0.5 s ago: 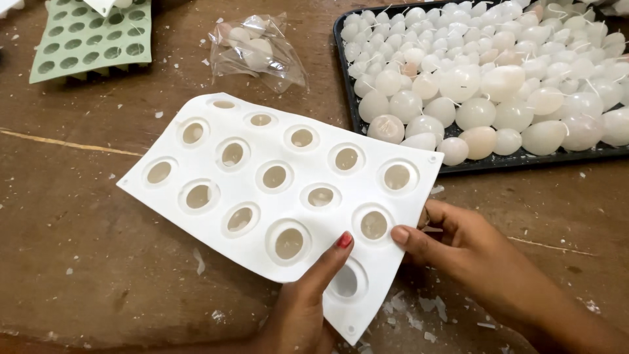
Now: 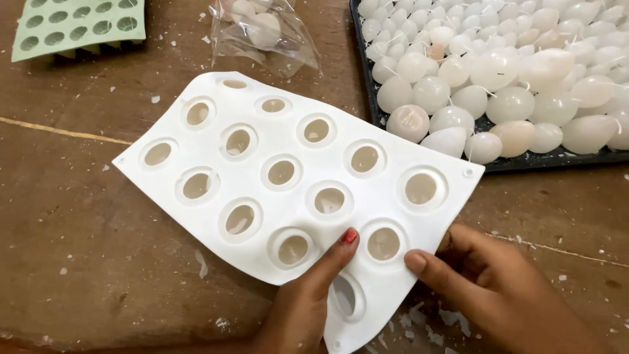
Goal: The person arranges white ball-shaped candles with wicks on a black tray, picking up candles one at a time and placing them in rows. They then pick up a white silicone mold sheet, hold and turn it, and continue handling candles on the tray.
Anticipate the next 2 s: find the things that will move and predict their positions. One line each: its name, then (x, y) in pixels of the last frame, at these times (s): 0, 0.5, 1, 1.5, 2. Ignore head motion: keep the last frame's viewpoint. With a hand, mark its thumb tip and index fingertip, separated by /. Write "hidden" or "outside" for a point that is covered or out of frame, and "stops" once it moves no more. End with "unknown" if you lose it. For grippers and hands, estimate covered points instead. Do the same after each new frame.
white silicone mold sheet: (290, 187) (295, 179) (306, 176) (314, 169) (319, 187)
left hand: (351, 231)/(352, 217) (357, 234)/(348, 212) (391, 283)/(391, 241) (343, 227)/(359, 214) (341, 286)/(371, 255)
right hand: (410, 261)/(409, 245) (415, 253)/(424, 255) (450, 215)/(439, 224) (444, 225)/(434, 228) (455, 239)/(439, 236)

